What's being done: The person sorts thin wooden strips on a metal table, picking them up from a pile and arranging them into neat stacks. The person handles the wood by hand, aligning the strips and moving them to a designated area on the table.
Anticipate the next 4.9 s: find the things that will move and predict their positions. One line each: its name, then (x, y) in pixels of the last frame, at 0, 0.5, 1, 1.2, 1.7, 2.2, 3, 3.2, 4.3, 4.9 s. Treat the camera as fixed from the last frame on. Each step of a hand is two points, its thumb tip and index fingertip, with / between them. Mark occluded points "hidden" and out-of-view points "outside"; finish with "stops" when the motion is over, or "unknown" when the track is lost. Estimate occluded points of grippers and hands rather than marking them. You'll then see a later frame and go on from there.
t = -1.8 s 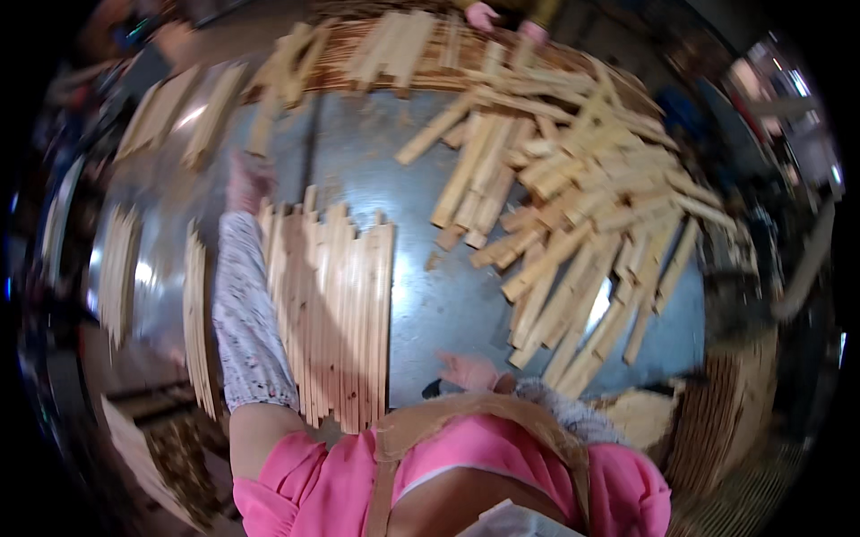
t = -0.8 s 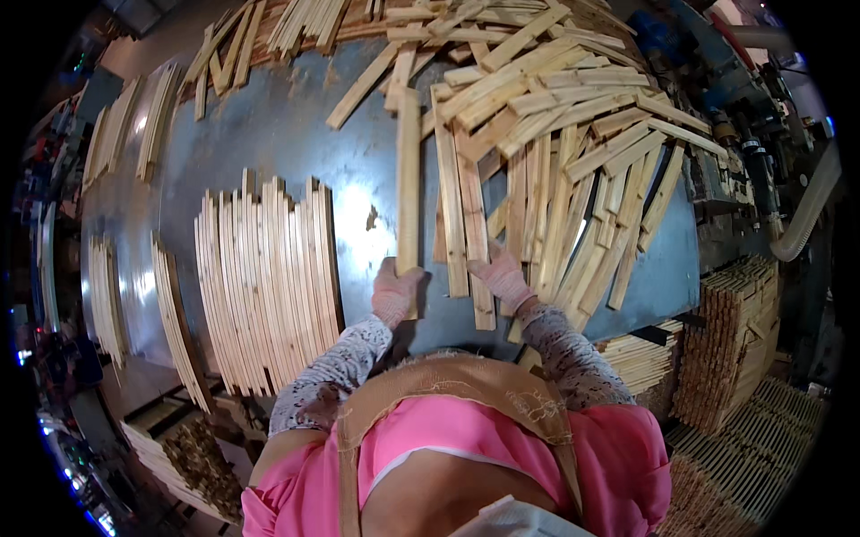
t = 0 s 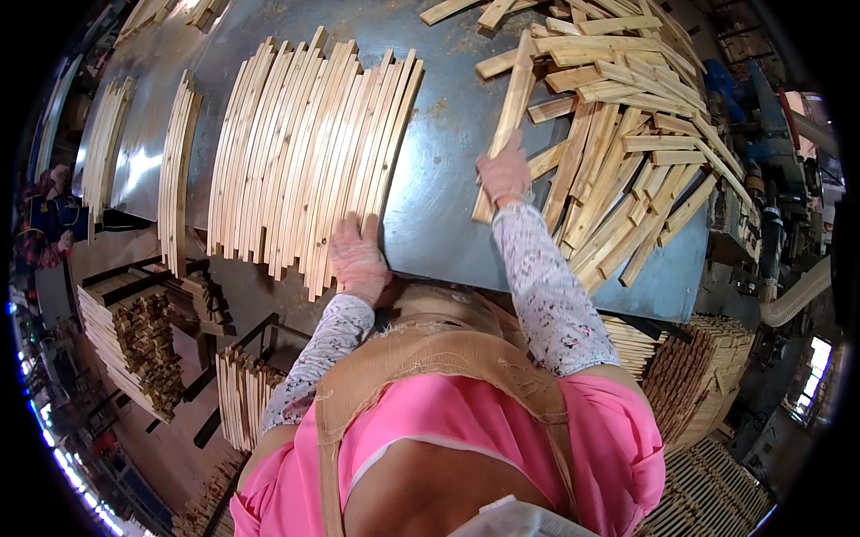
golden wooden strip: (507, 124) (436, 172) (385, 184) (410, 186) (357, 158) (363, 152) (616, 351) (611, 344) hidden hidden
thin wooden strip: hidden (490, 184) (514, 181) (524, 209) (405, 163) (404, 161) hidden hidden hidden hidden
thin wooden strip: hidden hidden hidden hidden hidden hidden hidden hidden (432, 157) (384, 193)
thin wooden strip: hidden hidden hidden hidden hidden hidden hidden hidden (462, 209) (357, 167)
left hand: (380, 248)/(374, 213) (428, 226)/(414, 219) (364, 278)/(358, 264) (349, 290)/(347, 274) (348, 229)/(349, 220) (357, 222)/(360, 213) (583, 190)/(571, 137) (576, 185)/(569, 132) (410, 240)/(390, 210) (345, 182)/(337, 154)
right hand: (482, 162)/(518, 139) (471, 225)/(473, 216) (492, 227)/(496, 217) (504, 243)/(512, 230) (395, 247)/(409, 222) (395, 204)/(410, 187) (610, 348)/(605, 354) (612, 335)/(609, 339) (440, 246)/(464, 221) (378, 189)/(384, 178)

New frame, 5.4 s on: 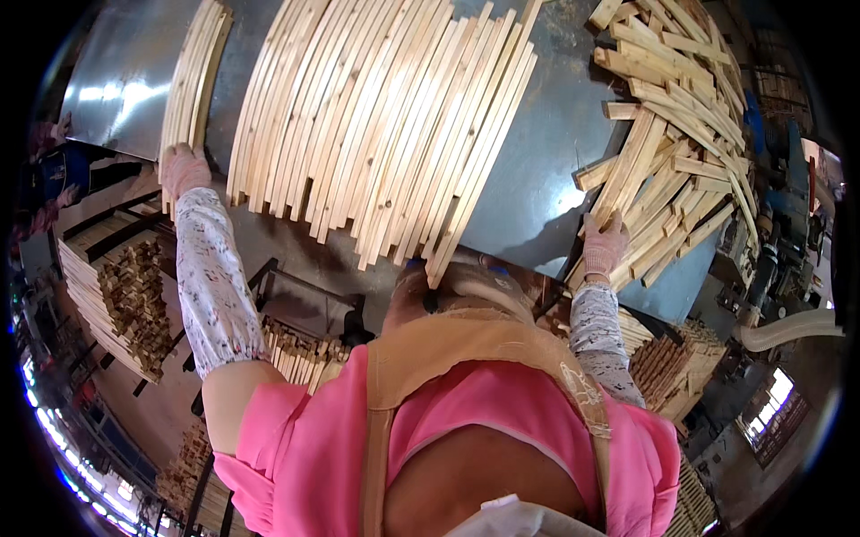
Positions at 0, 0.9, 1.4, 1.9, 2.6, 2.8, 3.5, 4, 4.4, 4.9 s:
row of pale wooden strips: (376, 121) (389, 121) (408, 117) (443, 129) (402, 124) (395, 119) (335, 99) outside (334, 110) (322, 105)
thin wooden strip: (484, 168) (484, 168) (538, 133) (569, 116) hidden hidden hidden hidden hidden hidden
thin wooden strip: (196, 94) (198, 112) (198, 112) (198, 112) (198, 112) (198, 112) (198, 112) (198, 112) (198, 112) hidden
left hand: (200, 144)/(189, 141) (265, 111)/(240, 107) (287, 146)/(270, 152) (330, 84)/(300, 66) (336, 81)/(303, 66) (340, 84)/(307, 70) (296, 57)/(287, 43) outside (282, 126)/(282, 100) (261, 149)/(265, 134)
right hand: (594, 218)/(625, 217) (568, 237)/(602, 225) (498, 228)/(508, 215) (560, 142)/(585, 162) (420, 14)/outside (412, 11)/outside (366, 28)/(406, 2) outside (407, 136)/(425, 90) (387, 150)/(396, 129)

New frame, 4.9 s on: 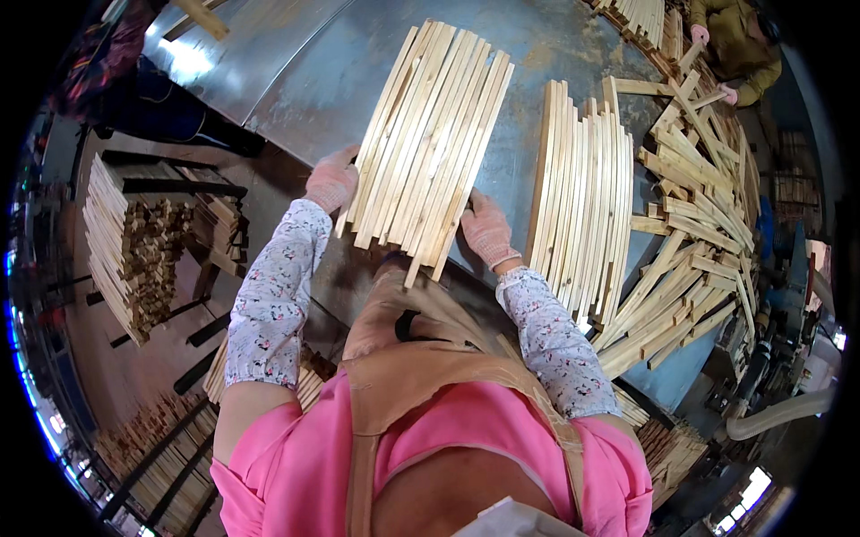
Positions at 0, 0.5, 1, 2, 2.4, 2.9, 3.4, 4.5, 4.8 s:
row of pale wooden strips: (425, 145) (425, 139) (426, 127) (433, 124) stops
bundle of pale wooden strips: (583, 199) (583, 199) (583, 199) (583, 199) (569, 210) (553, 213) (621, 185) (536, 241) (540, 240)
thin wooden strip: hidden hidden (502, 157) (498, 104) (408, 135) (416, 115) stops
left hand: (353, 165)/(358, 153) (399, 55)/(401, 49) (434, 7)/(434, 2) (435, 182)/(428, 140) (394, 182)/(376, 158) (549, 183)/(520, 150) (607, 126)/(596, 88) (458, 248)/(476, 225) (463, 226)/(472, 196)
right hand: (469, 204)/(477, 187) (483, 79)/(496, 65) (478, 98)/(488, 104) (545, 88)/(548, 85) (618, 226)/(626, 231) (600, 208)/(612, 209) (663, 186)/(674, 172) (554, 311)/(571, 292) (576, 268)/(584, 261)

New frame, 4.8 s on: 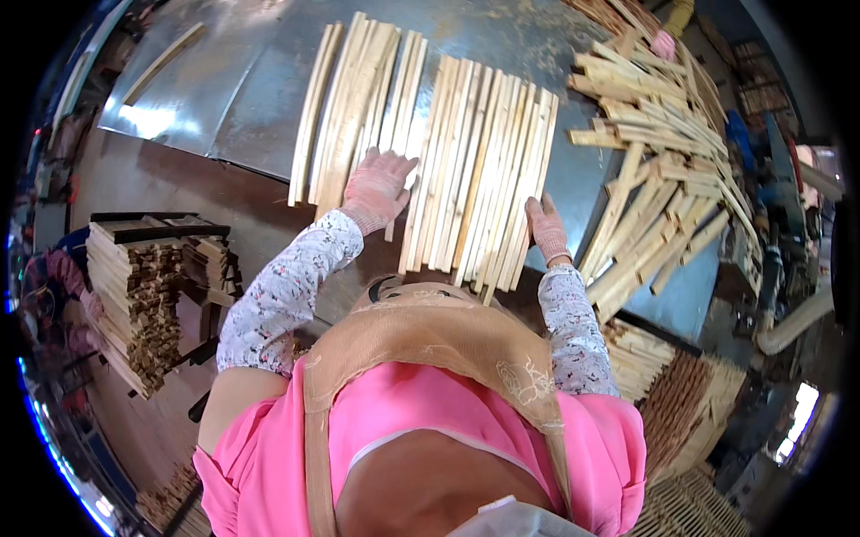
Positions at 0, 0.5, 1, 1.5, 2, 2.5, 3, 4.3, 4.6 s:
row of pale wooden strips: (357, 110) (326, 99) (207, 92) (177, 99) stops
bundle of pale wooden strips: (478, 175) (424, 124) (256, 82) (179, 83) (158, 71) (118, 62) (118, 62) hidden hidden
thin wooden strip: (352, 118) (335, 94) (235, 85) (186, 88) (173, 95) hidden hidden hidden hidden
thin wooden strip: hidden hidden hidden hidden (213, 91) (205, 48) (187, 80) hidden hidden
thin wooden strip: hidden hidden hidden hidden hidden hidden hidden (640, 192) (617, 214)
left hand: (404, 185)/(405, 157) (321, 155)/(300, 132) (213, 134)/(204, 118) (168, 125)/(164, 110) (189, 118)/(184, 107) (182, 59)/(185, 49) (175, 119)/(167, 110) (543, 192)/(529, 198) (525, 178)/(515, 180)
right hand: (535, 200)/(544, 194) (457, 139)/(471, 138) (293, 96)/(319, 87) (206, 108)/(232, 96) (224, 35)/(239, 25) (200, 59)/(196, 53) (221, 109)/(218, 109) (615, 202)/(640, 216) (593, 234)/(617, 230)

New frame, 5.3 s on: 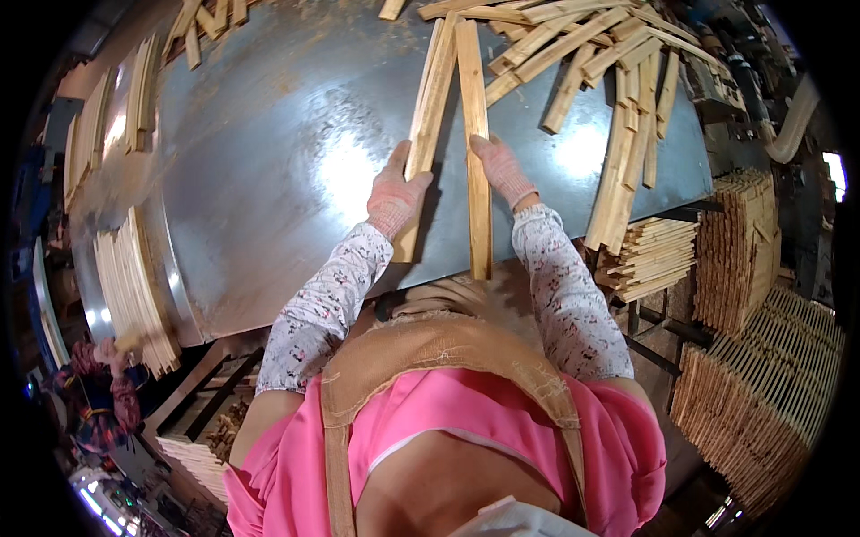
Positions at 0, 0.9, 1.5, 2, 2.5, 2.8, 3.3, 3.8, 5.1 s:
thin wooden strip: (419, 114) (340, 175) (345, 164) (378, 141) (330, 159) (257, 169) (246, 222) (300, 147) (399, 150)
thin wooden strip: (427, 137) (348, 178) (353, 163) (328, 184) (287, 211) (225, 244) (187, 269) (228, 270) (228, 270)
thin wooden strip: (477, 148) (420, 166) hidden hidden hidden hidden hidden hidden hidden
golden wooden strip: hidden (236, 245) (236, 245) (236, 245) (236, 245) (236, 245) (237, 247) (345, 183) (441, 144)
left hand: (427, 175)/(400, 142) (353, 217)/(354, 203) (377, 197)/(363, 186) (323, 192)/(344, 187) (281, 216)/(296, 204) (225, 250)/(239, 238) (193, 272)/(200, 262) (282, 258)/(279, 243) (359, 158)/(416, 155)
right hand: (470, 139)/(469, 140) (426, 234)/(421, 223) (332, 119)/(358, 83) (364, 116)/(356, 133) (315, 130)/(307, 149) (253, 183)/(264, 167) (296, 222)/(276, 192) (341, 190)/(353, 169) (439, 121)/(420, 141)

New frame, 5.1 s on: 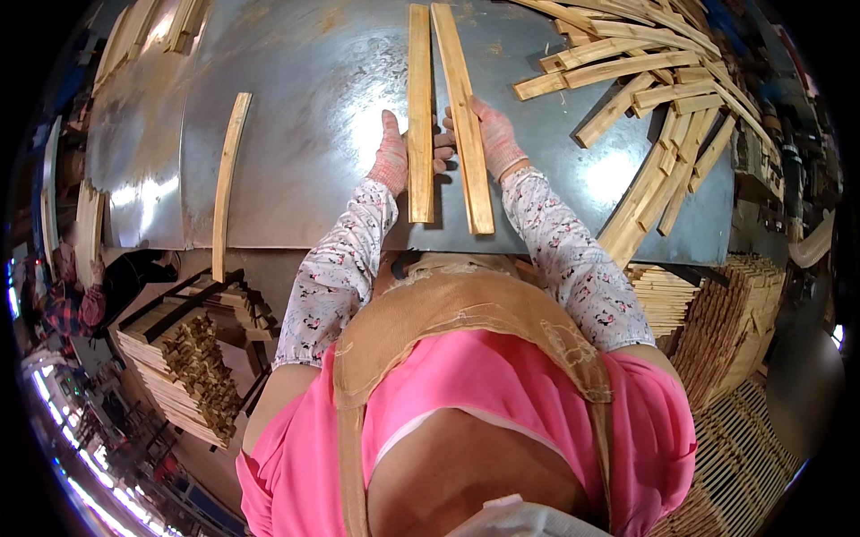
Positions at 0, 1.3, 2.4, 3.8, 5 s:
thin wooden strip: (421, 114) (417, 66) hidden hidden hidden
golden wooden strip: (465, 121) (458, 93) (674, 315) hidden hidden
left hand: (379, 111)/(437, 123) (461, 154)/(448, 142) (592, 153)/(590, 133) (608, 31)/(579, 3) (396, 141)/(398, 141)
right hand: (468, 97)/(445, 111) (467, 100)/(462, 108) (667, 313)/(661, 312) (670, 90)/(691, 99) (577, 185)/(600, 164)

